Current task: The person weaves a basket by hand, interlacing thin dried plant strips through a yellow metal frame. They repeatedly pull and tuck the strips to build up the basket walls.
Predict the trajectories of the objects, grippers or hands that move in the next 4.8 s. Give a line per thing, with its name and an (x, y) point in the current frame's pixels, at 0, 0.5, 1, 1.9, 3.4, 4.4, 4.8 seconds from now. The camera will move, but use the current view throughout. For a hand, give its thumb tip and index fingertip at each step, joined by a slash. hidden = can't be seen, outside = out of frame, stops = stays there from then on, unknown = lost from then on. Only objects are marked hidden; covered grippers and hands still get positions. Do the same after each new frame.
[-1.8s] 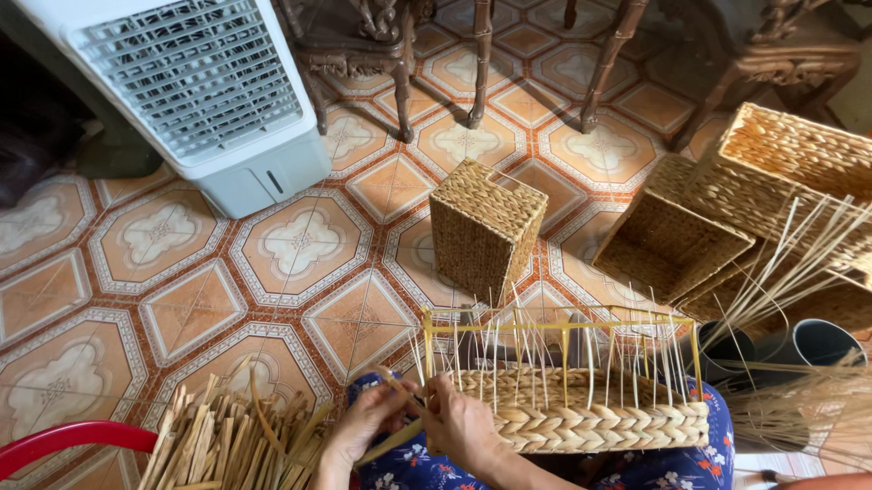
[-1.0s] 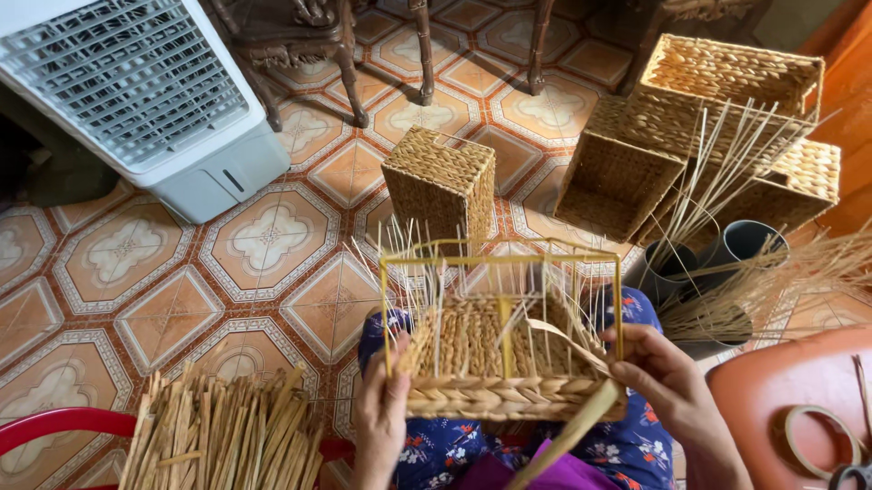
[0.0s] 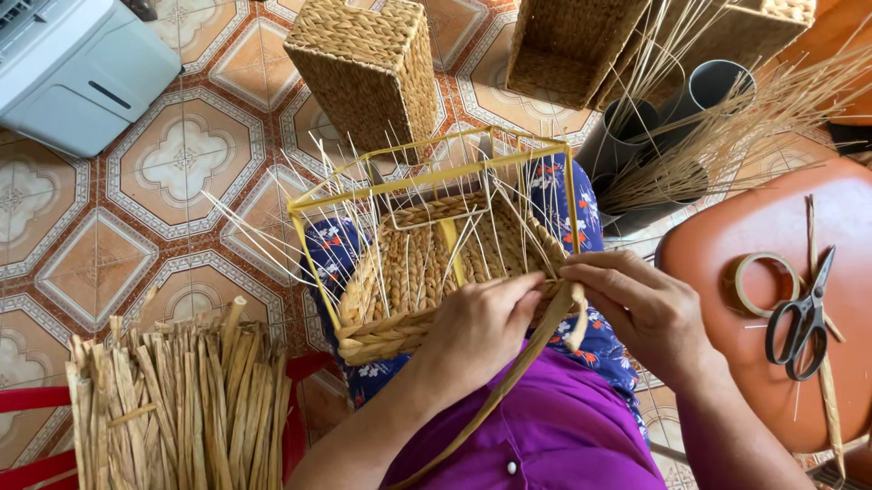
woven basket with yellow metal frame: (439, 252) (436, 251) (440, 254) (441, 248) (447, 251) (457, 251) (482, 244)
long flat dried plant strip: (504, 384) (529, 296) (558, 316) (467, 282) (430, 392) (523, 370) (495, 394)
left hand: (545, 296)/(546, 285) (551, 315)/(547, 294) (523, 326)/(530, 282) (526, 286)/(526, 263) (488, 315)/(508, 278) (499, 327)/(477, 324) (234, 332)/(238, 321)
right hand: (582, 288)/(571, 267) (566, 285)/(566, 276) (566, 279)/(568, 271) (555, 283)/(552, 269) (534, 305)/(526, 281) (540, 290)/(544, 279) (583, 266)/(575, 257)

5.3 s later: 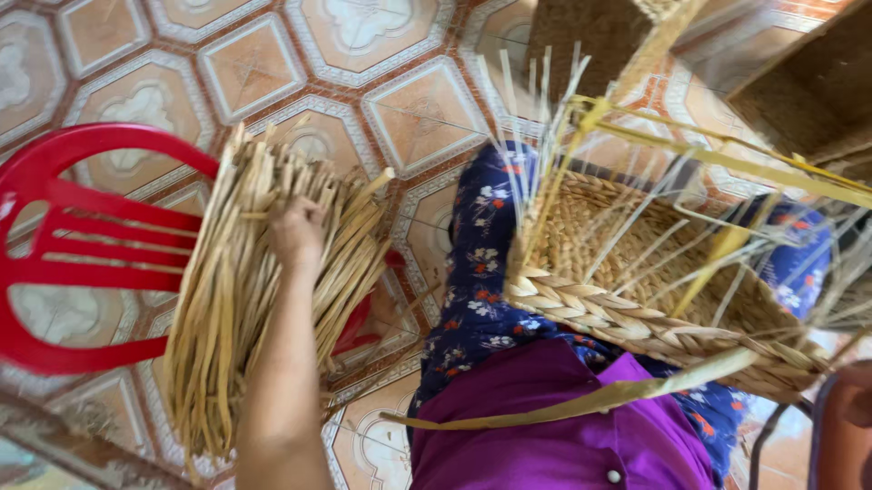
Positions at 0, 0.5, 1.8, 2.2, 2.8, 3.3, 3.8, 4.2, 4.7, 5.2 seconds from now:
woven basket with yellow metal frame: (674, 265) (663, 254) (675, 262) (693, 266) (668, 257) (685, 264) stops
long flat dried plant strip: (586, 404) (573, 392) (506, 306) (628, 333) (548, 313) (563, 331) (612, 317) (471, 352) (474, 317) (476, 282)
stiff golden dried plant strip: (289, 225) hidden (690, 373) (466, 423) hidden hidden (455, 371) (439, 350) (583, 408) hidden
left hand: (311, 211)/(312, 214) (419, 249)/(415, 214) (686, 377)/(716, 347) (652, 365)/(665, 347) (678, 337)/(692, 296) (727, 350)/(732, 346) (642, 329)/(648, 311) (646, 357)/(680, 334) (632, 335)/(654, 347) (669, 304)/(670, 279)
right hand: (810, 354)/(807, 340) (774, 364)/(790, 335) (748, 340)/(757, 338) (734, 392)/(754, 357) (714, 358)/(727, 342) (725, 352)/(727, 340) (705, 346)/(716, 333) (746, 345)/(756, 333) (681, 345)/(695, 330) (692, 324)/(720, 320)

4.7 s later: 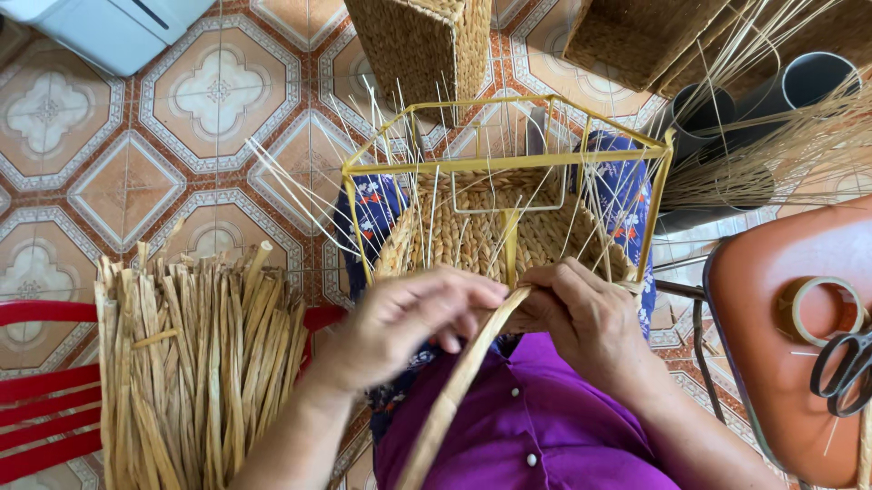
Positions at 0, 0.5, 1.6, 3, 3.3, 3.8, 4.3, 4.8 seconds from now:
woven basket with yellow metal frame: (501, 225) (501, 226) (499, 226) (516, 218) (523, 217) (529, 221) (516, 217) (514, 221)
long flat dried plant strip: (378, 342) (368, 312) (544, 225) (348, 302) (313, 433) (398, 376) (473, 325) (412, 276)
stiff golden dried plant strip: (456, 384) hidden (468, 287) hidden (457, 297) (258, 215) (303, 290) (341, 294)
left hand: (456, 304)/(484, 306) (505, 263)/(503, 242) (435, 272)/(444, 275) (482, 326)/(480, 270) (456, 310)/(451, 319) (494, 279)/(502, 277) (460, 305)/(452, 275) (452, 315)/(470, 272)
right hand: (531, 293)/(533, 276) (533, 272)/(546, 260) (523, 340)/(525, 281) (563, 289)/(553, 260) (513, 298)/(505, 259) (529, 274)/(528, 259) (505, 288)/(504, 276) (533, 264)/(528, 248)

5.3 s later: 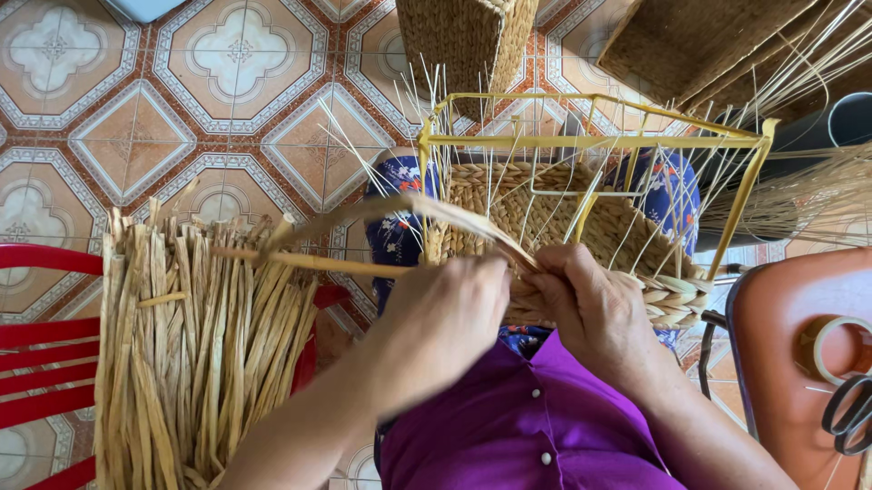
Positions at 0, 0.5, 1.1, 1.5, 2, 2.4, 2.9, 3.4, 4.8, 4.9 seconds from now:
long flat dried plant strip: (402, 204) (326, 309) (330, 440) hidden hidden hidden (453, 270) (413, 289) (405, 309) (407, 318)
stiff golden dried plant strip: (327, 264) (306, 394) (282, 302) (334, 141) (314, 276) (356, 296) (365, 357) (378, 400) (391, 123) (409, 112)
left hand: (523, 274)/(502, 286) (501, 316)/(497, 281) (451, 293)/(470, 268) (484, 273)/(492, 240) (455, 304)/(438, 261) (444, 320)/(458, 276) (436, 268)/(464, 268) (430, 273)/(434, 218) (414, 249)/(439, 235) (439, 252)/(466, 232)
right hand: (543, 277)/(549, 264) (531, 288)/(530, 274) (514, 300)/(514, 268) (513, 270)/(515, 258) (501, 281)/(494, 271) (522, 266)/(526, 251) (487, 278)/(489, 264) (489, 257)/(487, 245) (465, 262)/(470, 237) (469, 259)/(480, 235)

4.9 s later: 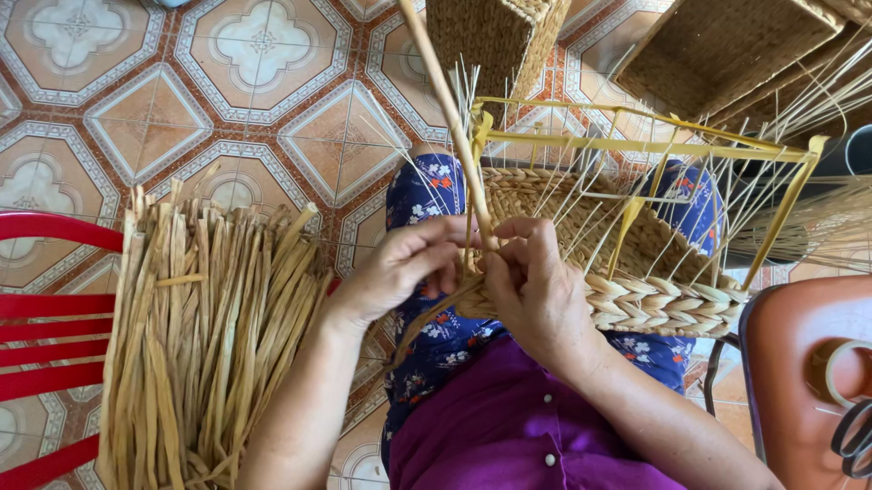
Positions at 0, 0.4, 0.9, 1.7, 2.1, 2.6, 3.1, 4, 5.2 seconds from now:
woven basket with yellow metal frame: (620, 234) (621, 233) (616, 235) (621, 230) (603, 188) (517, 174) (520, 168) (524, 159) (508, 174)
long flat dried plant strip: (429, 313) (424, 324) (420, 325) (523, 279) (574, 257) (581, 282) (564, 248) (563, 157) (605, 208)
stiff golden dried plant strip: (447, 109) (489, 160) (388, 257) (451, 261) (586, 281) (593, 261) (567, 224) (605, 280) (630, 178)
left hand: (464, 250)/(491, 233) (431, 228)/(445, 221) (352, 239)/(374, 240) (457, 277)/(459, 266) (396, 153)/(397, 141) (383, 182)/(366, 166) (570, 195)/(581, 193) (647, 202)/(660, 142) (616, 190)/(617, 186)
right hand: (494, 259)/(508, 236) (487, 262)/(475, 240) (491, 268)/(473, 227) (461, 273)/(479, 232) (752, 229)/(751, 190) (659, 200)/(663, 173) (652, 198)/(652, 181) (635, 203)/(634, 197) (630, 201)/(630, 190)

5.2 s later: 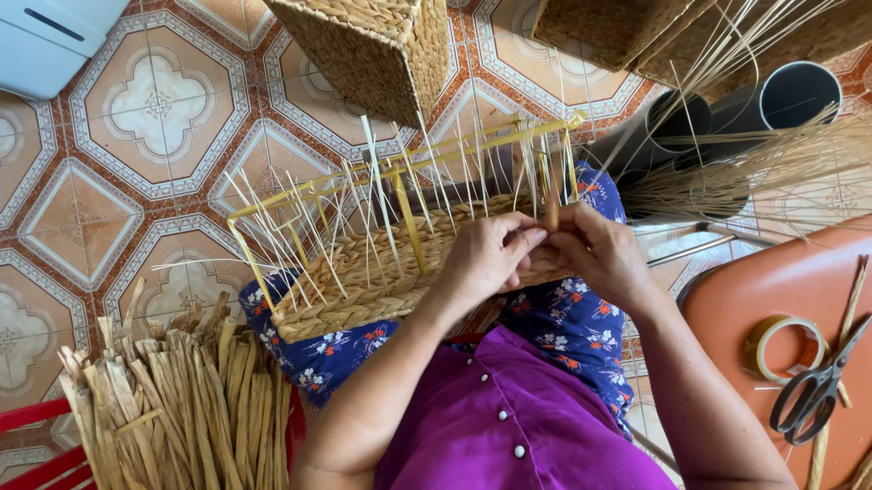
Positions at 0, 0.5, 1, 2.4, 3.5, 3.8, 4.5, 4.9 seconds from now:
long flat dried plant strip: (531, 252) (517, 273) hidden hidden hidden hidden hidden hidden
stiff golden dried plant strip: (552, 211) (475, 271) (500, 276) (539, 248) (520, 250) (504, 273) (485, 296) (485, 296)
left hand: (537, 233)/(539, 223) (508, 281)/(513, 251) (504, 328)/(501, 308) (515, 269)/(518, 255) (498, 266)/(501, 234) (494, 269)/(481, 262) (394, 338)/(381, 330) (378, 323)/(368, 319)
right hand: (557, 237)/(556, 223) (549, 250)/(549, 241) (553, 251)/(551, 247) (563, 220)/(559, 218) (526, 246)/(526, 239) (524, 242)/(527, 237) (583, 113)/(581, 113) (581, 105)/(573, 104)

